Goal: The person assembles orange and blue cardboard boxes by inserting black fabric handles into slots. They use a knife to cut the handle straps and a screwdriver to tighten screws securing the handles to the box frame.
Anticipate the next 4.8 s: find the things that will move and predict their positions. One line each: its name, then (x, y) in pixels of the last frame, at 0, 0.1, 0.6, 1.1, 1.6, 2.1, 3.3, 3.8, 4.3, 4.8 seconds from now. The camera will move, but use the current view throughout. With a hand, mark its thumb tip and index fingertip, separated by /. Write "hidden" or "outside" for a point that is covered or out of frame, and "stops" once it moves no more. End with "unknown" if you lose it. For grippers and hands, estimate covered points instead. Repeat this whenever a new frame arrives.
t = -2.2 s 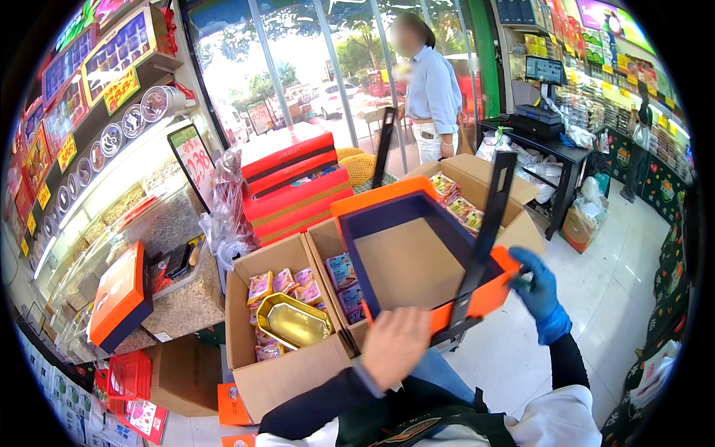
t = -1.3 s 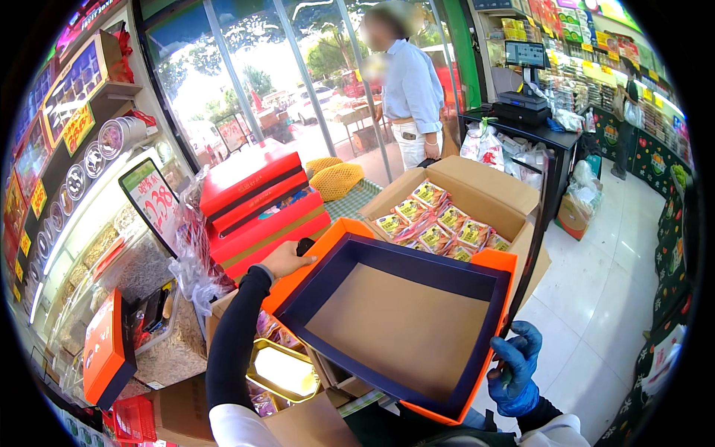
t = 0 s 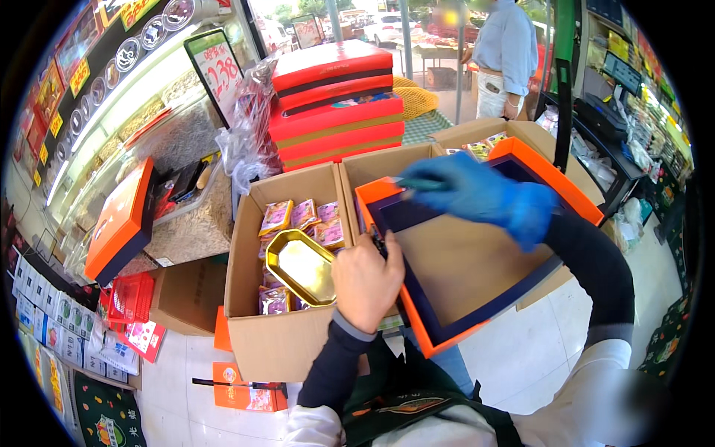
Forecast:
orange and navy gift box: (475, 246) (483, 246) (482, 242) (490, 235) (489, 234) (452, 254) (403, 234) (408, 226) (442, 228) (484, 227)
black handle strap: (378, 242) (383, 245) (380, 262) (341, 150) (348, 140) (384, 149) (421, 192) (421, 168) (388, 145) (345, 152)
green-handled screwdriver: (419, 184) (369, 203) (348, 221) (379, 242) (395, 188) (407, 205) hidden hidden (404, 212) (391, 207)
small gold screw: hidden hidden hidden hidden hidden hidden hidden (332, 254) (308, 255) (358, 242)
left hand: (393, 235)/(377, 255) (399, 239)/(380, 257) (363, 247)/(371, 231) (371, 212)/(341, 182) (379, 236)/(363, 202) (253, 266)/(251, 252) (344, 284)/(345, 280) (326, 255)/(330, 253) (302, 261)/(309, 252) (349, 245)/(350, 238)
right hand: (421, 195)/(409, 178) (372, 213)/(372, 200) (367, 237)/(349, 218) (374, 248)/(365, 192) (370, 221)/(366, 193) (384, 236)/(374, 211) (407, 266)/(389, 225) (397, 258)/(383, 221) (391, 254)/(371, 223) (370, 248)/(365, 213)

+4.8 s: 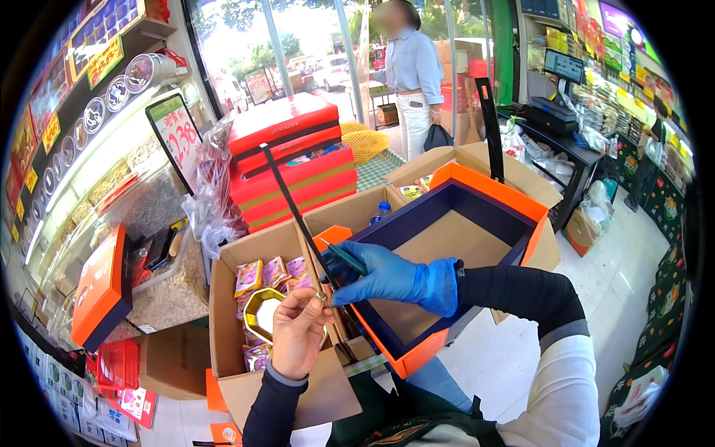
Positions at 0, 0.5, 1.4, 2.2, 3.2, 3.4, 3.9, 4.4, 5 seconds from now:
orange and navy gift box: (438, 259) (439, 259) (433, 258) (426, 270) (422, 263) (430, 255) (433, 259) (431, 256) (427, 261)
black handle strap: (296, 215) (291, 216) (292, 217) (323, 217) (271, 240) (275, 245) (282, 248) (290, 245) (321, 224)
green-handled screwdriver: (346, 259) (351, 257) (347, 258) (359, 261) (366, 251) (362, 269) (366, 263) (357, 254) (369, 255)
left hand: (314, 301)/(314, 294) (334, 296)/(328, 291) (330, 298)/(328, 293) (324, 289)/(320, 289) (338, 303)/(327, 291) (339, 302)/(329, 291) (339, 299)/(329, 284) (337, 301)/(321, 278) (343, 301)/(329, 277)
right hand: (333, 300)/(324, 268) (337, 296)/(327, 277) (340, 296)/(324, 275) (340, 275)/(330, 269) (368, 270)/(361, 261) (369, 280)/(367, 274) (373, 270)/(367, 266) (340, 267)/(326, 271) (352, 266)/(344, 270)

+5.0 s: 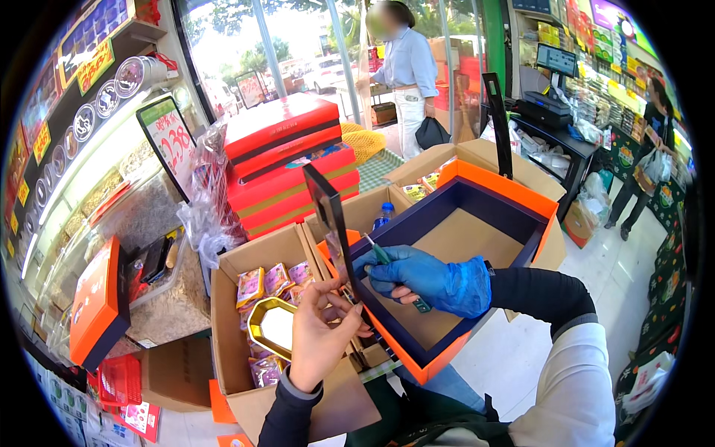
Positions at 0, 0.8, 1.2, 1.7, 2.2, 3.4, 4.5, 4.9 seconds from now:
orange and navy gift box: (445, 263) (360, 299) (372, 290) (363, 286) (367, 285) (364, 284) (458, 256) (463, 254)
black handle strap: (332, 229) (374, 248) (390, 249) (380, 247) (388, 242) (388, 234) (304, 203) (289, 217)
green-handled screwdriver: (384, 259) hidden hidden hidden hidden hidden (366, 253) (353, 256)
left hand: (359, 309)/(343, 285) (357, 319)/(349, 309) (353, 316)/(345, 309) (360, 311)/(346, 304) (359, 309)/(346, 301) (354, 302)/(345, 301) (337, 295)/(342, 277) (336, 294)/(336, 270)
right hand: (368, 272)/(359, 277) (375, 300)/(362, 275) (399, 304)/(385, 273) (386, 312)/(379, 271) (387, 291)/(387, 249) (383, 294)/(380, 258) (344, 291)/(329, 262) (337, 292)/(327, 267)

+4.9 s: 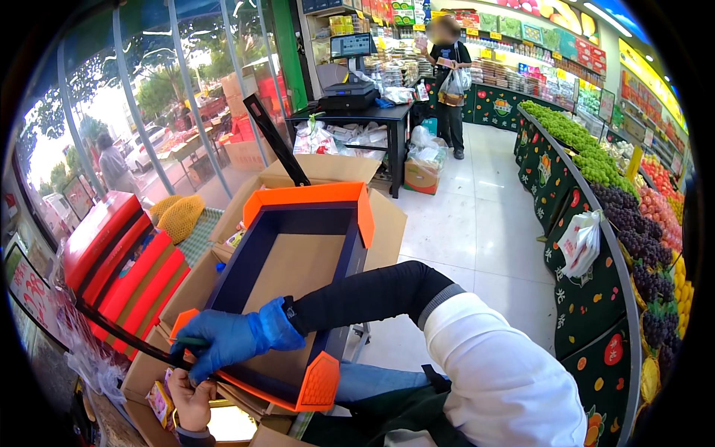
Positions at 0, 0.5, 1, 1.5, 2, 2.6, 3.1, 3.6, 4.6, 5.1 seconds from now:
orange and navy gift box: (285, 285) (234, 338) (211, 368) (213, 370) (253, 304) (270, 292) (277, 289) (275, 311) (263, 320) (264, 320)
black handle strap: (125, 335) (170, 299) (183, 316) (175, 320) (136, 311) (125, 332) (121, 338) (112, 360) (135, 420) (136, 416)
green-handled screwdriver: (192, 342) (211, 335) (208, 340) (206, 344) (203, 349) (202, 358) (195, 353) (225, 326) (217, 349) (211, 348)
left hand: (209, 378)/(196, 357) (230, 383)/(221, 376) (231, 378)/(224, 385) (232, 374)/(221, 371) (216, 384)/(213, 386) (210, 377)/(218, 377) (200, 383)/(195, 369) (218, 381)/(215, 373) (221, 382)/(202, 388) (221, 388)/(205, 384)
right hand: (199, 381)/(180, 362) (214, 373)/(190, 353) (219, 368)/(197, 345) (213, 369)/(202, 340) (203, 380)/(186, 360) (201, 387)/(184, 360) (193, 378)/(189, 363) (228, 351)/(223, 353) (223, 378)/(213, 378) (218, 378)/(213, 374)

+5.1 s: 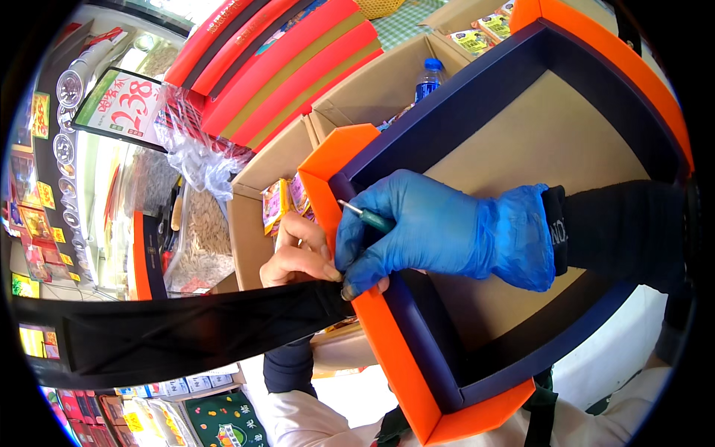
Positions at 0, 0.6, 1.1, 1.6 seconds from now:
black handle strap: (184, 333) (188, 327) (179, 325) (177, 320)
green-handled screwdriver: (372, 219) (349, 218) (360, 229) (391, 242)
left hand: (352, 289)/(329, 273) (345, 270)/(318, 270) (342, 288)/(328, 275) (347, 287)/(328, 273)
right hand: (355, 283)/(350, 270) (355, 276)/(355, 269) (357, 283)/(358, 271) (365, 283)/(366, 273)

